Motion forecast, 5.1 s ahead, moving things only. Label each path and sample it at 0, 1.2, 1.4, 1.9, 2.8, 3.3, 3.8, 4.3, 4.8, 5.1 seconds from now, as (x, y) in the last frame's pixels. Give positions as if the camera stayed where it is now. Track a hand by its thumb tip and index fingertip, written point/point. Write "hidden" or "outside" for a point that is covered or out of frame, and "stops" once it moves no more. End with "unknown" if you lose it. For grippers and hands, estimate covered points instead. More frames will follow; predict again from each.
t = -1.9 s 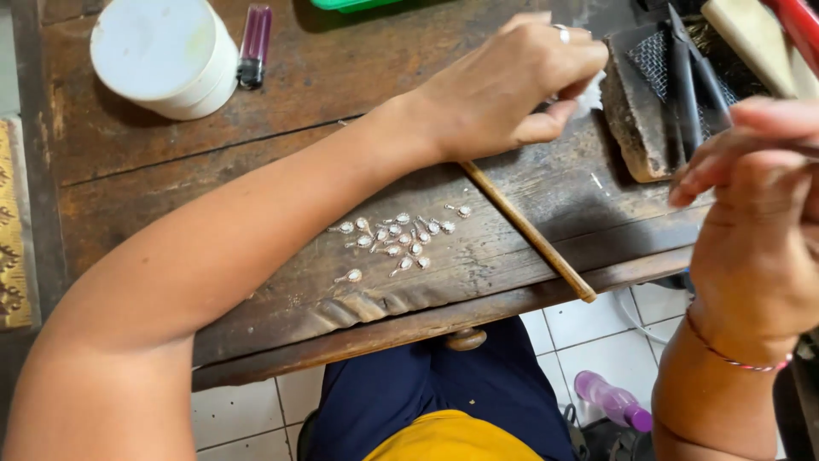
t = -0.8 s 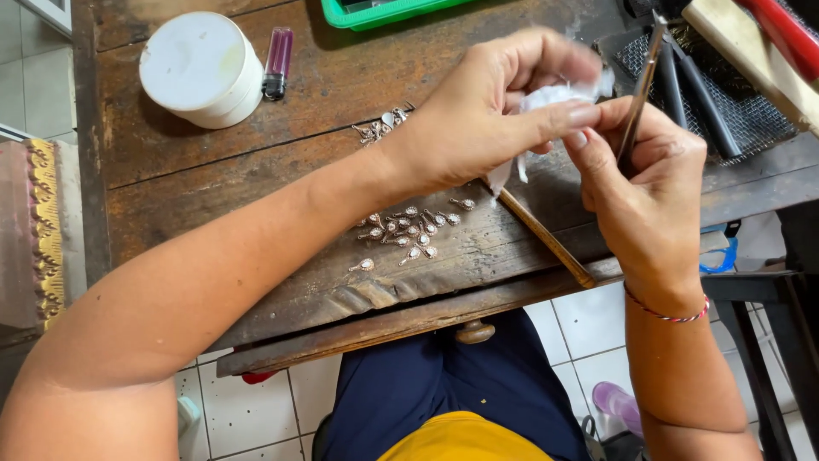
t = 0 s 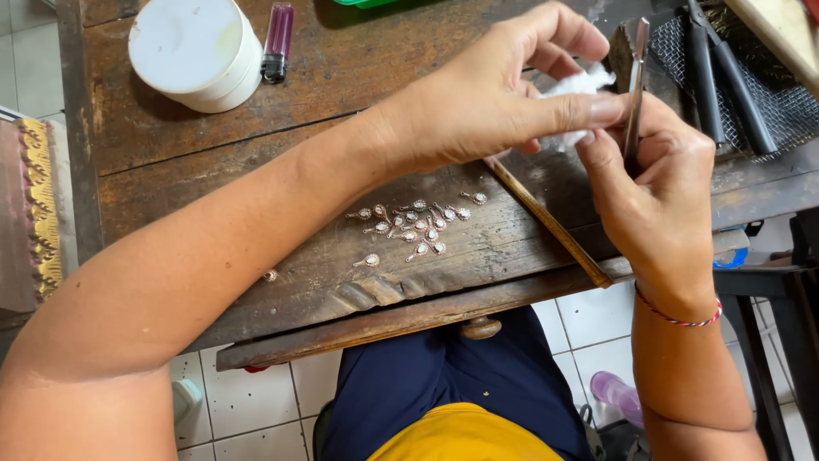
white tissue: (573, 100) (562, 84) (557, 91) (557, 101) (515, 94) stops
metal tweezers: (635, 96) (699, 85) (703, 80) (663, 91) (537, 243) (610, 255) (596, 256) (585, 250) (581, 250) (570, 258)
left hand: (615, 102)/(601, 64) (599, 99)/(586, 107) (601, 105)/(584, 125) (592, 111)/(569, 136) (408, 172)/(413, 148) (366, 187)/(360, 207) (422, 292)/(443, 252) (420, 280)/(425, 238) (425, 282)/(442, 242) (426, 250)/(417, 252)
right hand: (584, 124)/(582, 126) (622, 101)/(620, 120) (618, 91)/(617, 106) (607, 113)/(609, 131) (518, 236)/(522, 234) (589, 256)/(561, 248) (568, 256)/(584, 249) (553, 258)/(566, 243) (528, 253)/(552, 243) (535, 242)/(557, 262)

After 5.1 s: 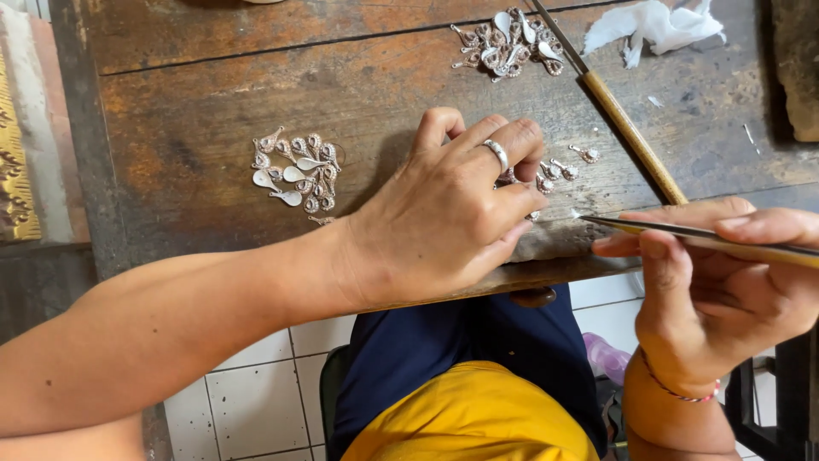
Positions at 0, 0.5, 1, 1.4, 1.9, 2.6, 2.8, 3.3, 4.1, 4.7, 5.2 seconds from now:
metal tweezers: (710, 239) (692, 232) (683, 231) (678, 219) (679, 223) (674, 204) (671, 203) (678, 212) (685, 226) (684, 232) (683, 233)
tiny white tissue scrap: (575, 214) (546, 213) (533, 215) (531, 213) (534, 213) (532, 207) (534, 206) hidden hidden hidden hidden
left hand: (515, 211)/(509, 214) (523, 235)/(495, 201) (516, 253)/(486, 223) (513, 252)/(491, 217) (516, 252)/(489, 224) (515, 266)/(495, 216) (517, 266)/(497, 218) (530, 268)/(504, 231) (528, 270)/(508, 224) (538, 267)/(507, 220) (538, 276)/(495, 222)
right hand: (667, 216)/(683, 242) (633, 213)/(717, 233) (613, 221)/(693, 231) (612, 214)/(689, 222) (615, 215)/(695, 232) (609, 212)/(688, 205) (608, 211)/(687, 205) (614, 211)/(697, 212) (605, 217)/(702, 223) (604, 219)/(694, 230) (602, 221)/(688, 230)

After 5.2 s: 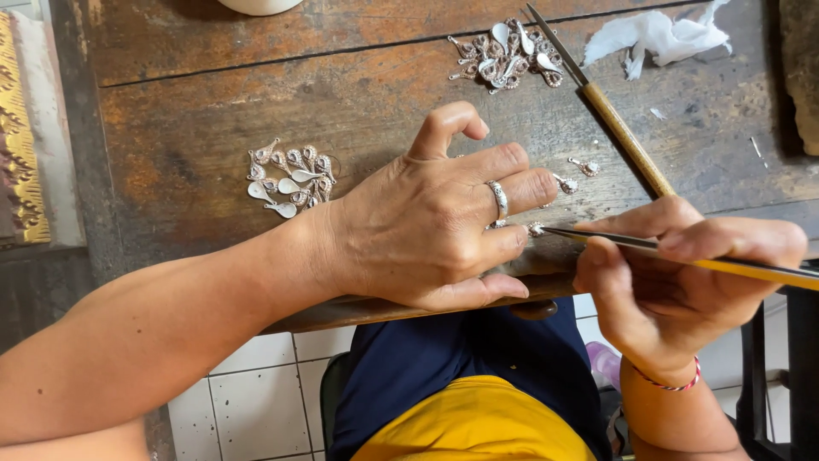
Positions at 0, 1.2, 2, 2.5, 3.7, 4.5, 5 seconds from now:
left hand: (534, 294)/(489, 238) (526, 290)/(494, 238) (524, 289)/(496, 237) (527, 289)/(506, 237) (527, 289)/(503, 237) (533, 155)/(490, 136) (453, 200)/(410, 190)
right hand: (599, 239)/(688, 252) (603, 228)/(694, 248) (593, 238)/(681, 244) (598, 237)/(689, 245) (601, 234)/(687, 244) (726, 208)/(731, 213) (647, 133)/(645, 100)

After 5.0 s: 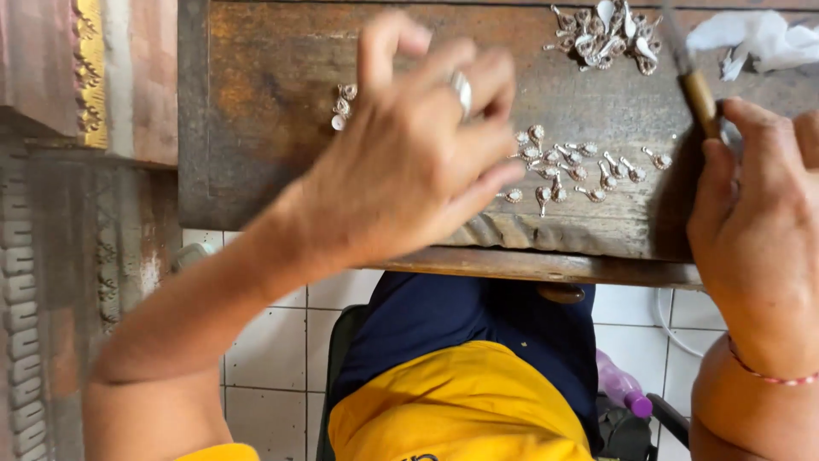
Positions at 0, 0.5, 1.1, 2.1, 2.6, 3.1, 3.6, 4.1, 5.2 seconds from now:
needle file with wooden handle: (708, 115) (766, 339) (647, 357) (532, 199) (667, 168) (592, 333) (595, 351) (609, 340) (592, 345)
small silver teardrop piece: (512, 195) (479, 234) (441, 279) (442, 299) (429, 275) (514, 283) (522, 301) (531, 300) (495, 254)
bunch of small silver teardrop pieces: (573, 166) (573, 166) (573, 166) (602, 155) (615, 150) (623, 157) stops
left hand: (523, 167)/(490, 149) (510, 215)/(496, 219) (437, 281)/(436, 278) (436, 305)/(433, 299) (420, 278)/(416, 277) (503, 293)/(504, 288) (522, 323)/(508, 313) (532, 324)/(522, 316) (487, 263)/(489, 262)
right hand: (724, 139)/(731, 106) outside/(759, 307) (637, 331)/(596, 320) (493, 136)/(511, 144) (603, 129)/(632, 86) (535, 276)/(531, 274) (538, 296)/(534, 278) (543, 292)/(543, 287) (586, 327)/(560, 300)

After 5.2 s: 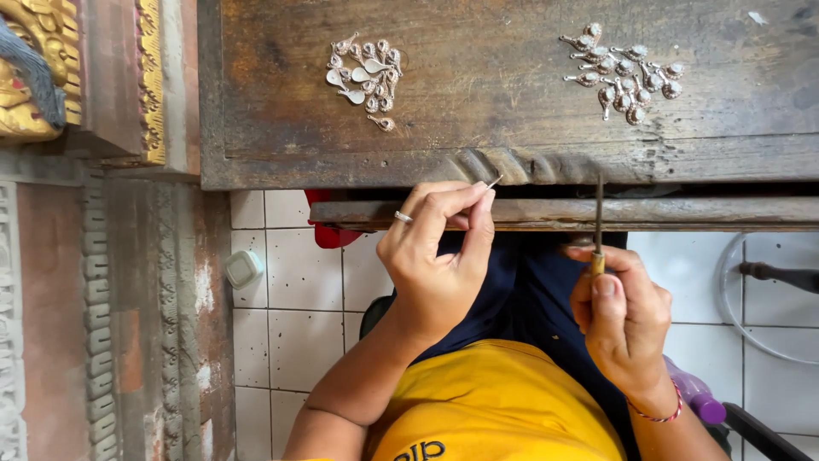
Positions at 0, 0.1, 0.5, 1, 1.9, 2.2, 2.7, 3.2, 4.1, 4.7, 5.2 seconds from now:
needle file with wooden handle: (598, 265) (593, 264) (562, 261) (544, 227) (544, 225) (532, 186) (550, 228) (532, 198) (570, 249) (526, 184) (528, 200)
small silver teardrop piece: (491, 184) (496, 187) (514, 183) (506, 186) (502, 185) (512, 187) stops
left hand: (484, 195)/(484, 191) (489, 198)/(489, 194) (504, 195)/(506, 193) (500, 192)/(505, 205) (495, 186)/(498, 217) (499, 186)/(497, 221) (501, 187)/(497, 229) (503, 182)/(495, 224) (501, 184)/(497, 229) (500, 187)/(506, 216) (500, 188)/(497, 223)
right hand: (607, 274)/(580, 253) (594, 276)/(588, 235) (564, 277)/(570, 241) (558, 260)/(551, 231) (565, 258)/(550, 229) (550, 230)/(540, 192) (568, 263)/(555, 233) (551, 236)/(537, 205) (581, 258)/(558, 229) (559, 234)/(536, 192) (563, 246)/(535, 209)

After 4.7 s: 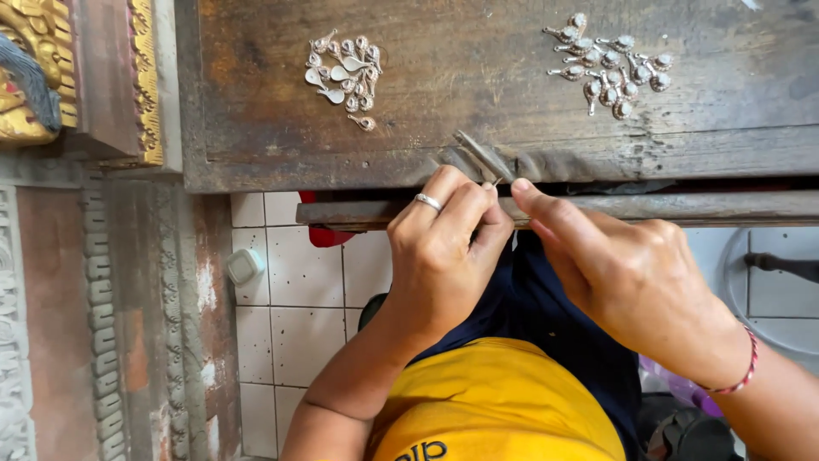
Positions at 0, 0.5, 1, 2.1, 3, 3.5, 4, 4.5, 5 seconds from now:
needle file with wooden handle: (511, 182) (514, 198) (526, 215) (554, 199) (530, 235) (529, 209) (564, 241) (547, 231) (528, 206)
left hand: (479, 187)/(485, 216) (479, 187)/(477, 223) (474, 186)/(475, 225) (487, 206)/(484, 207) (482, 193)/(487, 208) stops
right hand: (545, 232)/(520, 190) (550, 243)/(520, 207) (563, 259)/(528, 221) (523, 204)/(529, 163) (554, 287)/(537, 245) (556, 247)/(534, 217) (574, 255)/(564, 229) (571, 268)/(553, 238) (557, 250)/(533, 212)

